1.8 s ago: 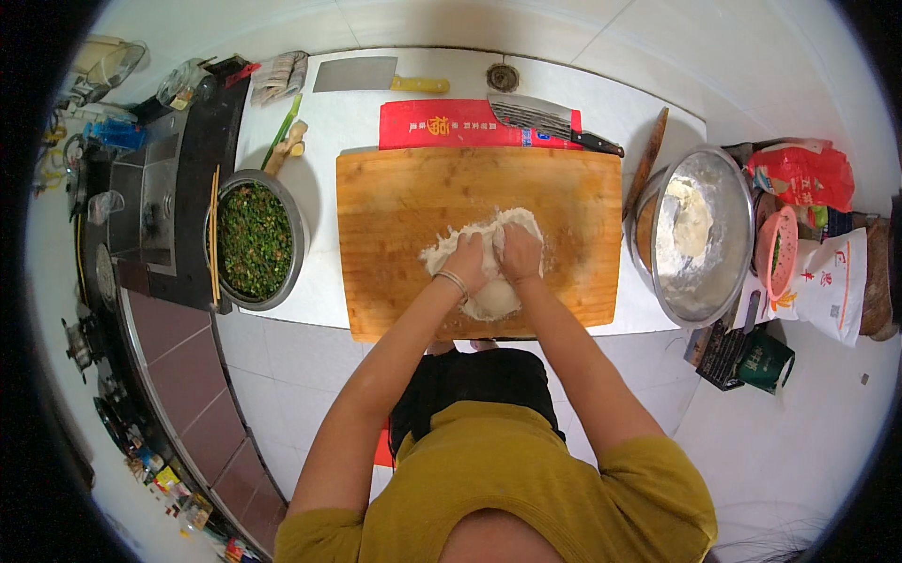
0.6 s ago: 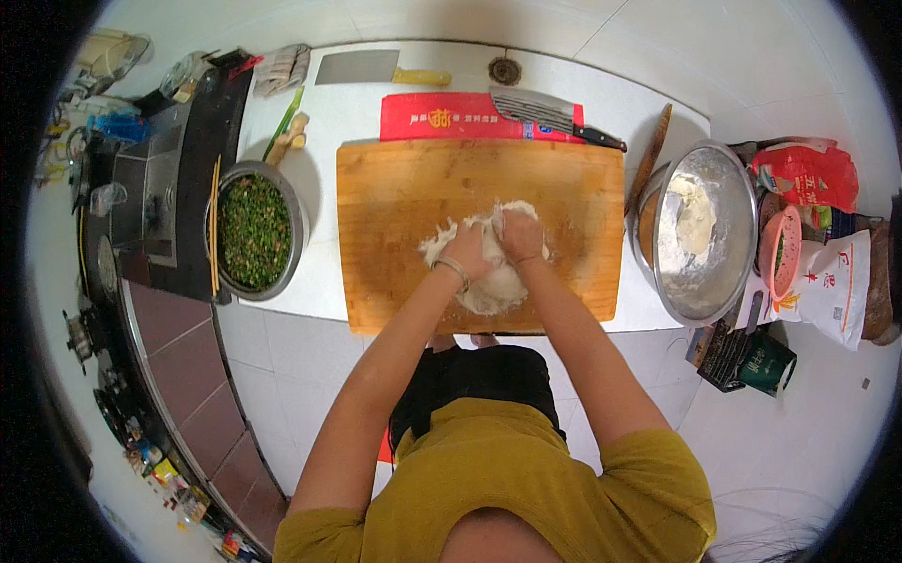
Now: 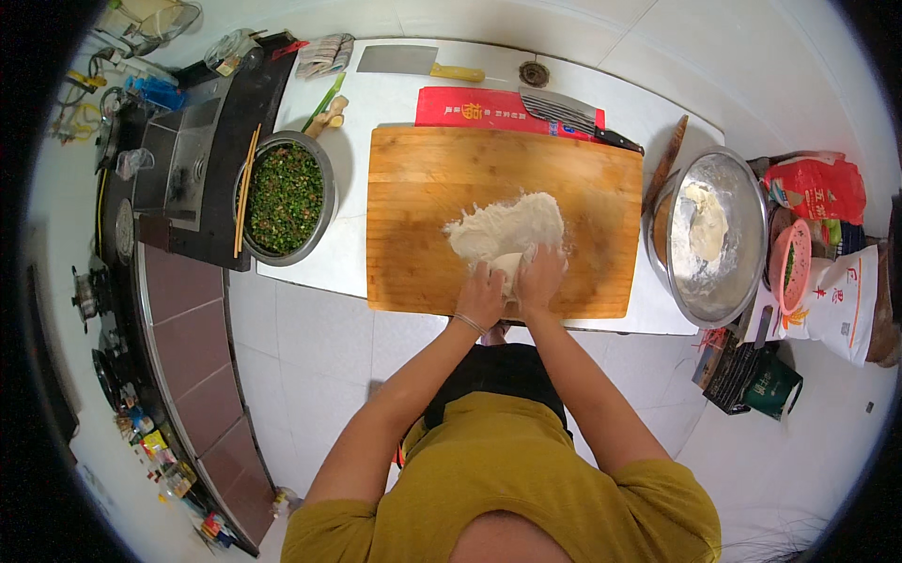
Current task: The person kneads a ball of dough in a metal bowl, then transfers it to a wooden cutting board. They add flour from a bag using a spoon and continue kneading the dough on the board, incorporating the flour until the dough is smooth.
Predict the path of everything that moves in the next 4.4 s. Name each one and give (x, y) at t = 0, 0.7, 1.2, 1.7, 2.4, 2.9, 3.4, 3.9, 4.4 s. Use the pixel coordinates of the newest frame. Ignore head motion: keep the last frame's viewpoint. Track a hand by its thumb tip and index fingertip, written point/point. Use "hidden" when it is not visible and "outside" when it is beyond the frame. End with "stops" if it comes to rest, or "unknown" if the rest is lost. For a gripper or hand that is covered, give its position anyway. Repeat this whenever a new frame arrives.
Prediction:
ball of dough: (507, 273) (519, 259) (506, 276) (514, 265) (507, 275) (515, 264) (522, 273) (509, 273) (515, 255)
left hand: (500, 294)/(500, 276) (520, 265)/(498, 235) (508, 302)/(493, 270) (516, 264)/(498, 233) (506, 296)/(498, 268) (518, 256)/(500, 243) (524, 290)/(507, 270) (507, 293)/(496, 265) (518, 254)/(504, 228)
right hand: (525, 254)/(535, 251) (514, 213)/(523, 212) (517, 252)/(528, 256) (509, 219)/(520, 219) (526, 246)/(534, 248) (517, 207)/(524, 205) (525, 238)/(548, 245) (513, 247)/(526, 237) (514, 195)/(522, 201)

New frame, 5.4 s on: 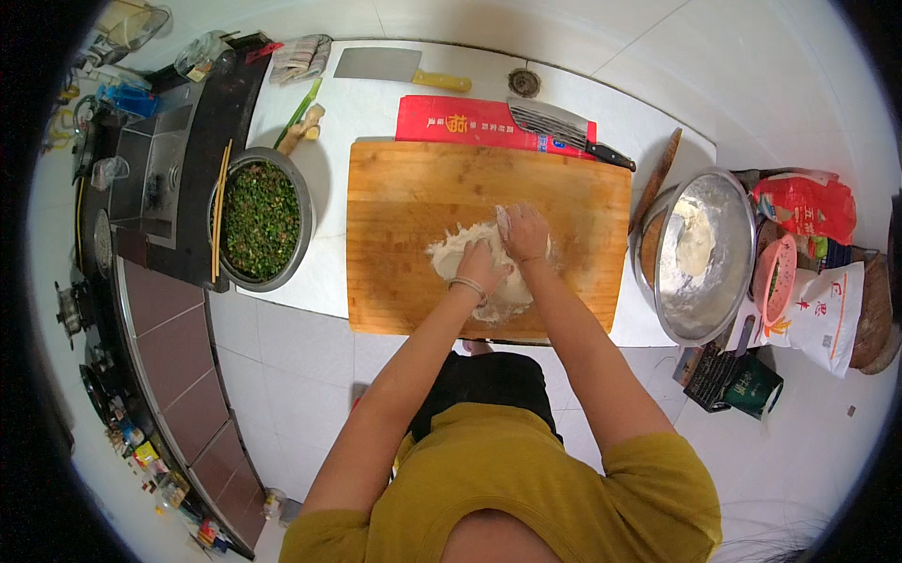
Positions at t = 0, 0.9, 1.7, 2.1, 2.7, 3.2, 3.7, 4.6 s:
left hand: (507, 268)/(486, 243) (485, 294)/(479, 265) (500, 300)/(499, 287) (489, 285)/(480, 266) (507, 295)/(501, 271) (505, 292)/(489, 255) (512, 293)/(498, 267) (505, 279)/(483, 257)
right hand: (502, 215)/(511, 215) (492, 252)/(501, 246) (529, 253)/(530, 258) (509, 250)/(514, 243) (523, 231)/(528, 241) (517, 244)/(527, 237) (521, 205)/(525, 217) (494, 218)/(502, 217)

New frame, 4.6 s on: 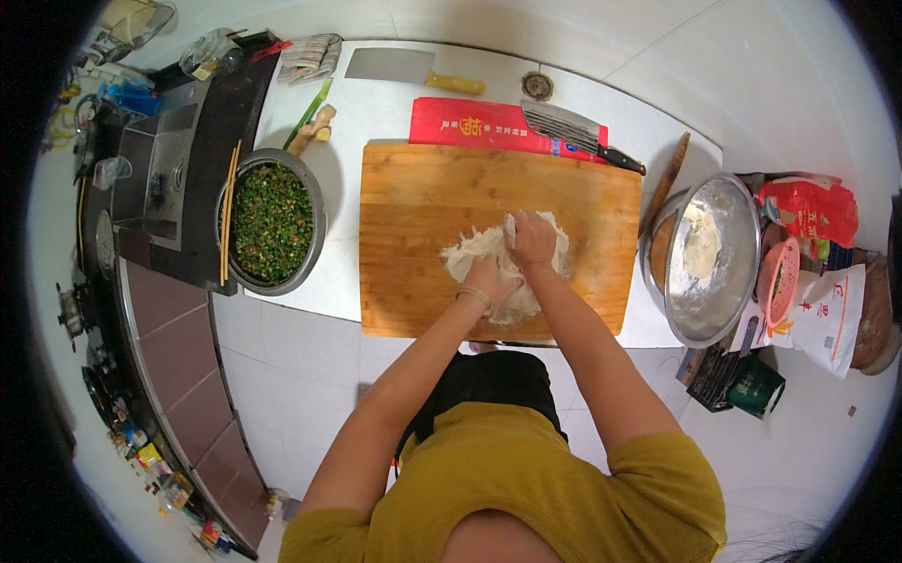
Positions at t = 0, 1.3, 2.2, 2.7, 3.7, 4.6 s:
ball of dough: (510, 276) (523, 270) (530, 281) (525, 266) (512, 277) (515, 288)
left hand: (518, 282)/(495, 260) (528, 266)/(508, 252) (529, 291)/(517, 269) (528, 268)/(507, 252) (511, 271)/(489, 252) (501, 297)/(494, 277)
right hand: (508, 221)/(516, 221) (521, 218)/(533, 218) (539, 235)/(546, 232) (521, 209)/(534, 216) (500, 213)/(511, 217) (522, 251)/(527, 241)

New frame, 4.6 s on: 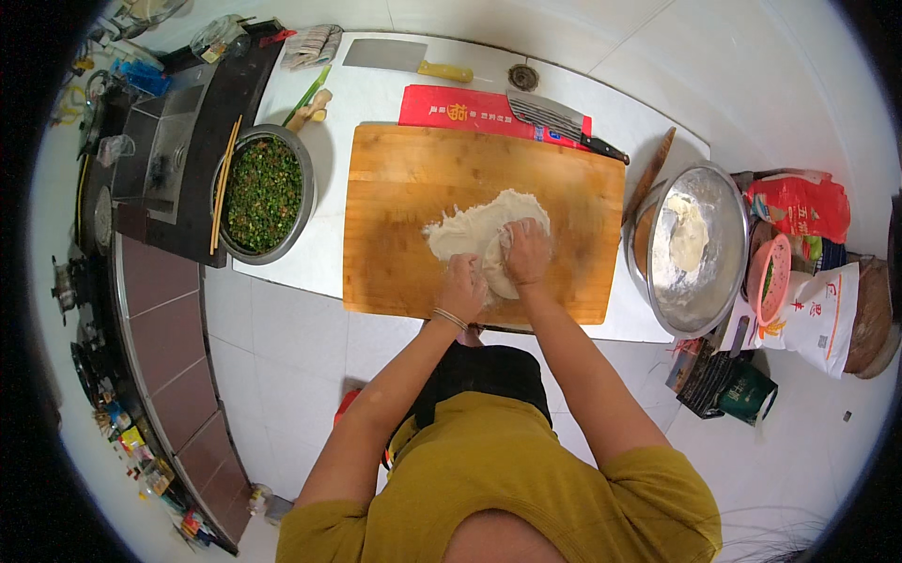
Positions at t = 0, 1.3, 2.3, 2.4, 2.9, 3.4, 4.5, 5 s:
left hand: (482, 279)/(476, 259) (507, 268)/(492, 265) (495, 299)/(486, 291) (494, 299)/(485, 291) (508, 225)/(505, 205) (498, 295)/(497, 275) (486, 293)/(481, 288) (497, 289)/(487, 279)
right hand: (504, 235)/(510, 226) (509, 290)/(517, 282) (508, 307)/(505, 297) (508, 308)/(503, 298) (502, 291)/(503, 288) (512, 319)/(521, 310) (506, 300)/(504, 291) (513, 294)/(519, 285)

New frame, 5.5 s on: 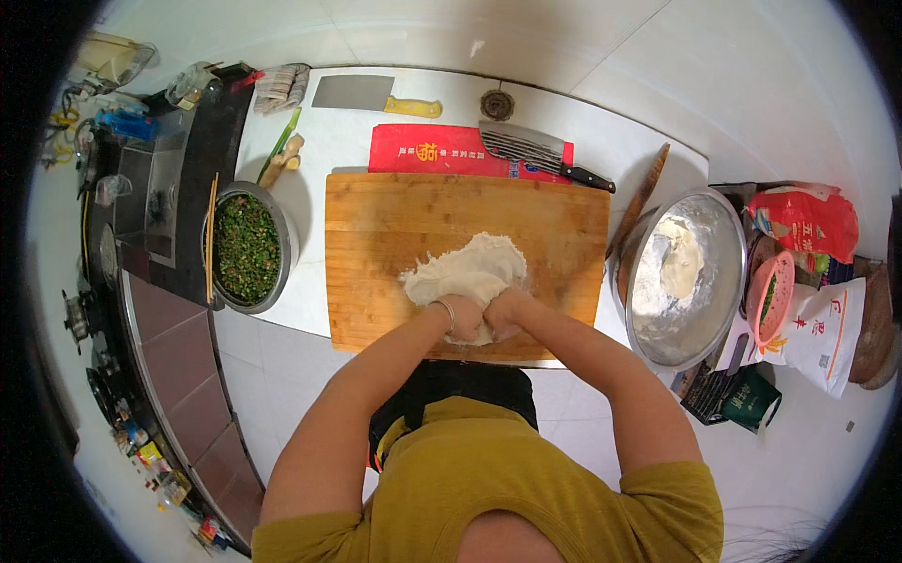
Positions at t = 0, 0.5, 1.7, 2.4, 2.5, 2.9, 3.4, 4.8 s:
ball of dough: (474, 301) (473, 297) (485, 302) (483, 310) (480, 308) (481, 299) (473, 308) (462, 286)
left hand: (472, 335)/(468, 328) (478, 315)/(467, 315) (482, 290)/(472, 295) (485, 292)/(477, 277) (483, 284)/(476, 267) (484, 290)/(479, 262) (464, 300)/(465, 276) (470, 310)/(448, 276)
right hand: (498, 332)/(497, 321) (497, 322)/(503, 317) (505, 288)/(510, 293) (477, 262)/(478, 271) (475, 249)/(479, 261) (496, 245)/(492, 263) (484, 272)/(486, 276) (462, 265)/(474, 259)

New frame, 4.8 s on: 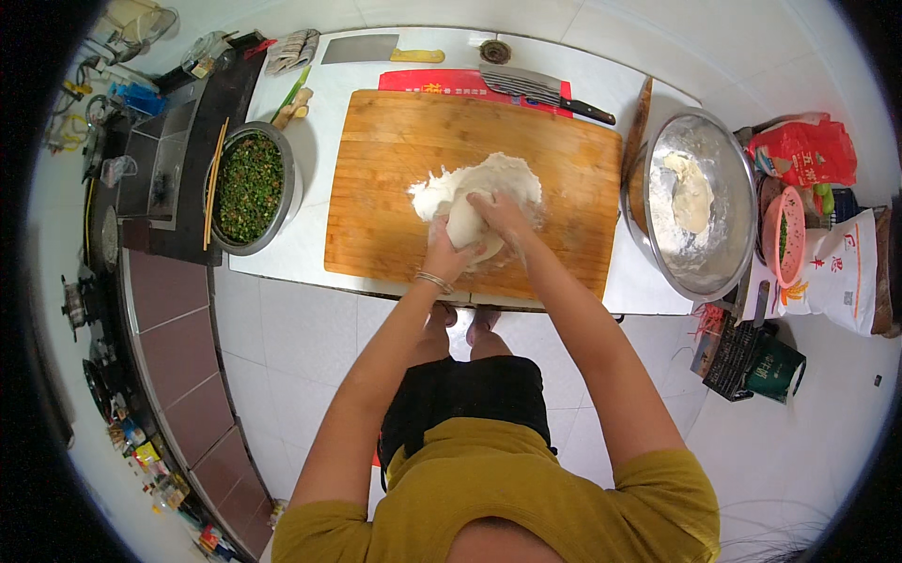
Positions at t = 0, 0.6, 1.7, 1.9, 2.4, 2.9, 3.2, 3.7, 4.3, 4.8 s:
ball of dough: (468, 222) (454, 240) (462, 243) (454, 247) (454, 243) (462, 236) (454, 252) (461, 241) stops
left hand: (479, 245)/(454, 212) (449, 241)/(453, 215) (464, 243)/(454, 218) (454, 250)/(448, 227) (453, 255)/(450, 213) (468, 246)/(452, 230) (458, 260)/(447, 237) (451, 241)/(470, 202) (442, 254)/(456, 236) (415, 278)/(421, 272)
right hand: (467, 197)/(478, 199) (457, 188)/(469, 203) (464, 186)/(474, 202) (460, 210)/(471, 211) (441, 200)/(452, 198) (449, 180)/(472, 198) (451, 215)/(461, 220) (455, 194)/(464, 189) (452, 277)/(464, 270) (444, 285)/(446, 274)

